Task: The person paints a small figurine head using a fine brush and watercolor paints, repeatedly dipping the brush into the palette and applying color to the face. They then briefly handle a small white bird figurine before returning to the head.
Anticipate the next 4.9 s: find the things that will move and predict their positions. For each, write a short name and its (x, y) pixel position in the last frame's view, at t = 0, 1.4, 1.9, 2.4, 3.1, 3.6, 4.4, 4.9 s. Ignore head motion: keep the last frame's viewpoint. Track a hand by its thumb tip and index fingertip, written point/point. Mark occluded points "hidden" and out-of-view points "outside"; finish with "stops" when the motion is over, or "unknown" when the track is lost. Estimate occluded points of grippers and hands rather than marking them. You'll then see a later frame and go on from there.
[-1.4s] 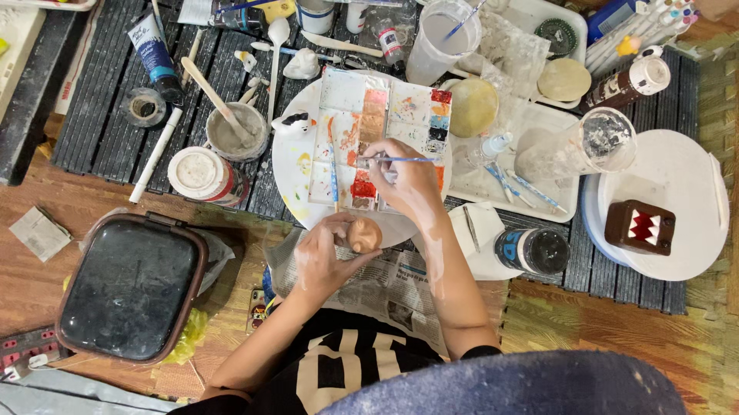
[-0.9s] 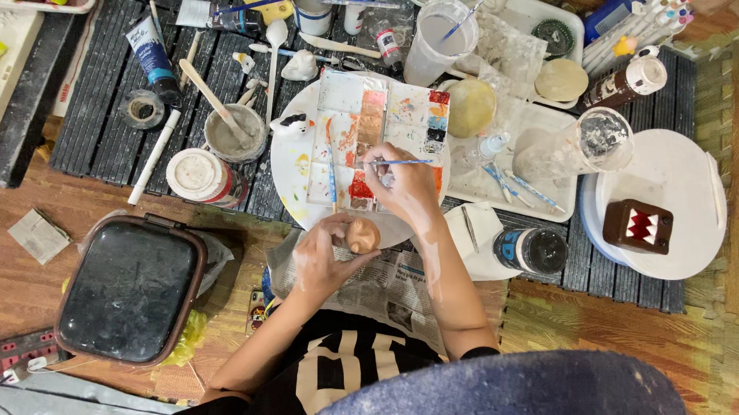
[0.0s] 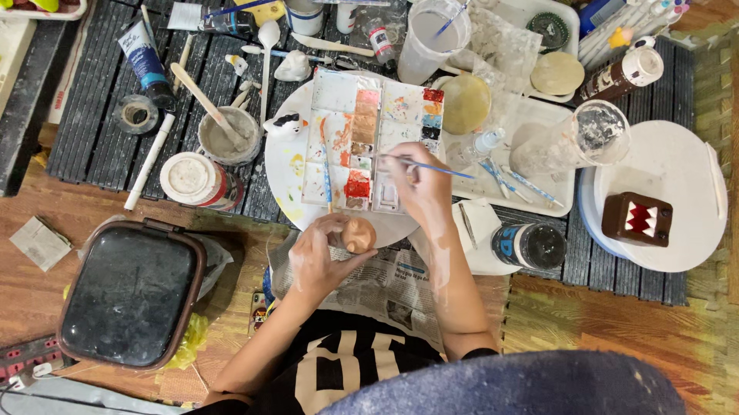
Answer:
small tan figurine head: (359, 235) (388, 229) (388, 231) stops
fine blue paintbrush: (427, 166) (469, 242) (466, 241) (466, 242) (472, 239) (474, 237) stops
left hand: (374, 248)/(339, 225) (389, 255)/(374, 195) (389, 257)/(376, 199) stops
right hand: (391, 160)/(394, 157) (431, 241)/(427, 237) (434, 242)/(424, 240) (433, 242)/(424, 239) (438, 240)/(430, 236) (444, 239)/(434, 236) (447, 237)/(436, 235) (447, 232)/(437, 231)

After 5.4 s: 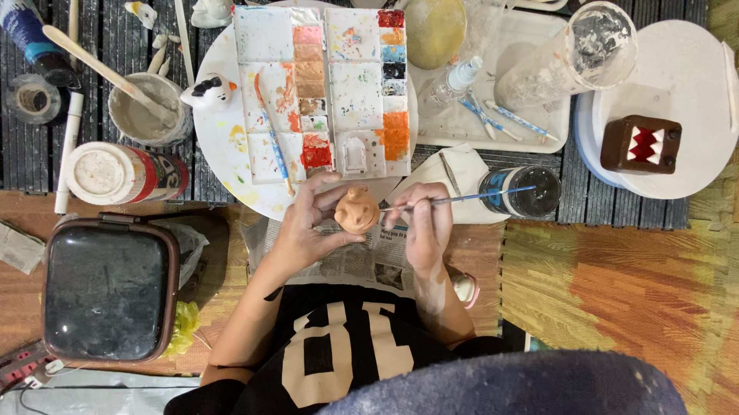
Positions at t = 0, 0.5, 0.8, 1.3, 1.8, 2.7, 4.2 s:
fine blue paintbrush: (456, 199) (460, 222) (447, 222) (448, 220) (459, 216) (454, 212) (450, 238)
right hand: (423, 203)/(413, 199) (411, 221)/(410, 216) (403, 228)/(399, 221) (400, 226)/(396, 219) (412, 217)/(407, 211) (410, 215)/(404, 209) (399, 232)/(396, 221)

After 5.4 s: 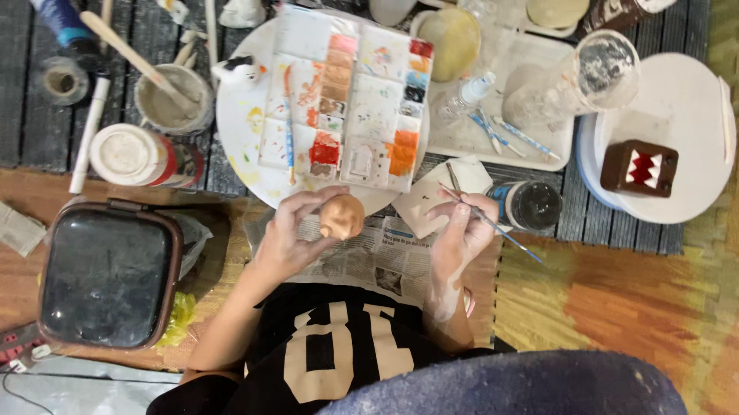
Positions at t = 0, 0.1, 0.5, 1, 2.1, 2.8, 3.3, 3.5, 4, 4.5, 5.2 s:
small tan figurine head: (342, 217) (326, 212) (223, 201) (191, 227) (230, 207) (256, 206) (256, 203) (257, 203) (248, 205) (258, 204) (268, 205)
fine blue paintbrush: (491, 224) (486, 228) (404, 254) (388, 252) (421, 223) (429, 211) (437, 199) (439, 203) (441, 191) (426, 189) (403, 176)
round white turntable: (322, 118) (324, 122) (319, 122) (319, 122) (293, 133) (286, 130) stops
left hand: (345, 235)/(319, 197) (330, 228)/(301, 194) (247, 218)/(184, 191) (228, 235)/(142, 212) (257, 233)/(188, 181) (277, 225)/(217, 181) (280, 225)/(216, 177) (280, 225)/(217, 176) (267, 231)/(216, 177) (275, 228)/(230, 178) (285, 228)/(239, 178)
right hand: (462, 206)/(468, 196) (449, 206)/(454, 198) (382, 241)/(373, 230) (359, 233)/(353, 225) (401, 204)/(400, 189) (415, 196)/(422, 187) (429, 197)/(428, 185) (434, 197)/(432, 187) (435, 189)/(428, 182) (425, 187)/(424, 178) (382, 173)/(384, 167)

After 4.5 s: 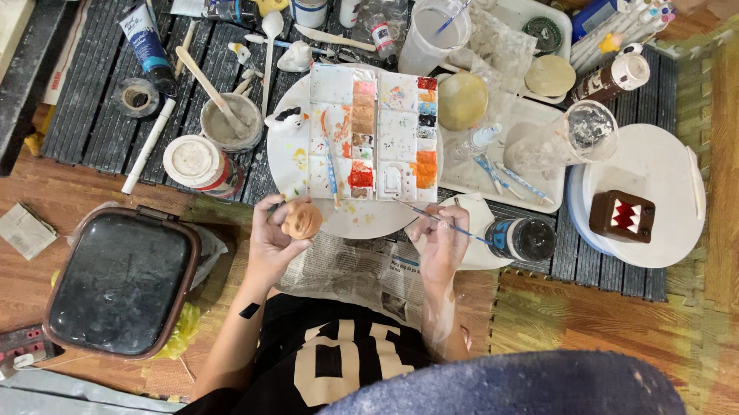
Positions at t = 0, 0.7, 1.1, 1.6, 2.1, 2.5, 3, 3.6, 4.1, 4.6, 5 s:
small tan figurine head: (301, 220) (308, 222) (311, 224) (312, 225) (311, 224) (312, 226) (312, 226) (312, 227) (314, 238) stops
fine blue paintbrush: (445, 222) (424, 211) (431, 193) (426, 156) (423, 149) (423, 140) (422, 139) (418, 143) outside outside (434, 135)
left hand: (312, 243)/(282, 195) (320, 244)/(289, 197) (322, 246)/(291, 200) (322, 248)/(289, 203) (322, 248)/(290, 203) (323, 248)/(290, 205) (324, 248)/(292, 204) (323, 250)/(292, 206) (326, 259)/(293, 214) (326, 263)/(290, 215) (326, 258)/(289, 210)
right hand: (443, 220)/(443, 213) (407, 207)/(409, 203) (414, 190)/(417, 187) (420, 153)/(422, 149) (419, 145)/(417, 142) (414, 135)/(412, 134) (416, 135)/(412, 134) (410, 142)/(410, 138) outside outside (424, 130)/(423, 130)

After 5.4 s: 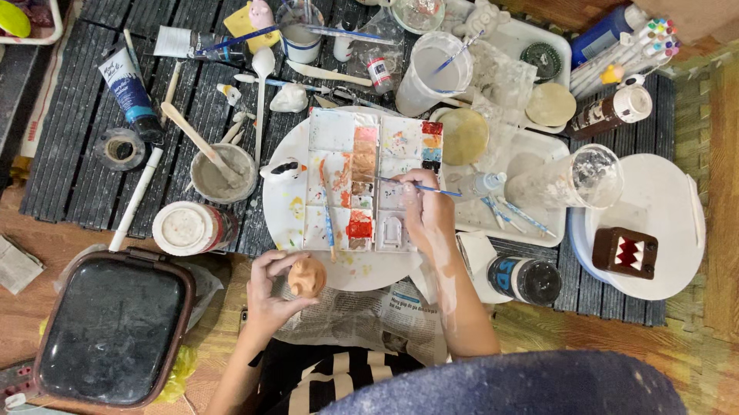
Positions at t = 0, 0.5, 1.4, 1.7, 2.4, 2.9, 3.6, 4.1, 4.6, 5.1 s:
small tan figurine head: (306, 278) (305, 277) (306, 280) (306, 281) (306, 281) (298, 271) (365, 278) (342, 277) (311, 284) (317, 287)
fine blue paintbrush: (418, 187) (418, 186) (421, 182) (421, 185) (420, 189) (476, 205) (463, 291) (449, 291) (435, 279) (406, 254)
left hand: (322, 301)/(284, 251) (321, 300)/(281, 252) (323, 304)/(283, 254) (321, 305)/(282, 254) (323, 305)/(282, 255) (309, 295)/(275, 252) (370, 306)/(349, 258) (350, 304)/(322, 260) (319, 309)/(295, 261) (321, 314)/(303, 267)
right hand: (408, 184)/(407, 180) (408, 184)/(405, 180) (410, 180)/(406, 178) (414, 181)/(411, 180) (406, 185)/(403, 182) (457, 197)/(456, 187) (444, 292)/(439, 286) (429, 289)/(430, 280) (404, 268)/(403, 261) (378, 245)/(381, 242)

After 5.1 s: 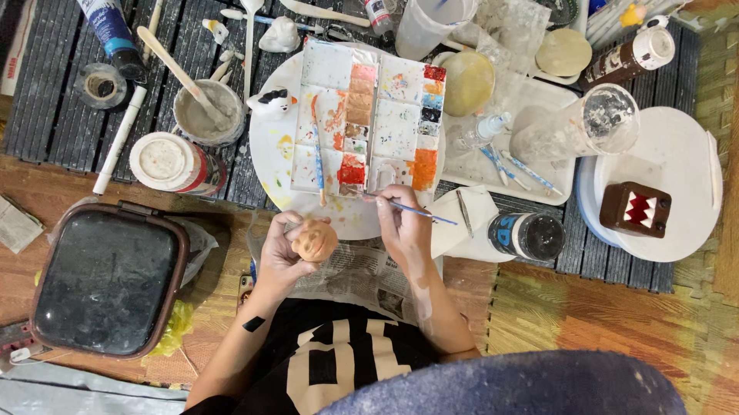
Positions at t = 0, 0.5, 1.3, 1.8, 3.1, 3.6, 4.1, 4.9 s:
small tan figurine head: (314, 241) (315, 241) (326, 237) (339, 236) (350, 240) stops
fine blue paintbrush: (408, 209) (408, 205) (410, 202) (445, 217) (415, 212) (420, 207) (430, 210) (441, 206)
left hand: (318, 267)/(300, 220) (317, 268)/(299, 221) (330, 263)/(305, 220) (346, 262)/(322, 218) (355, 269)/(332, 224) stops
right hand: (378, 198)/(381, 195) (379, 194)/(384, 193) (380, 193)/(382, 191) (413, 210)/(410, 207) (388, 221)/(387, 224) (395, 215)/(392, 220) (403, 216)/(400, 219) (412, 210)/(409, 213)

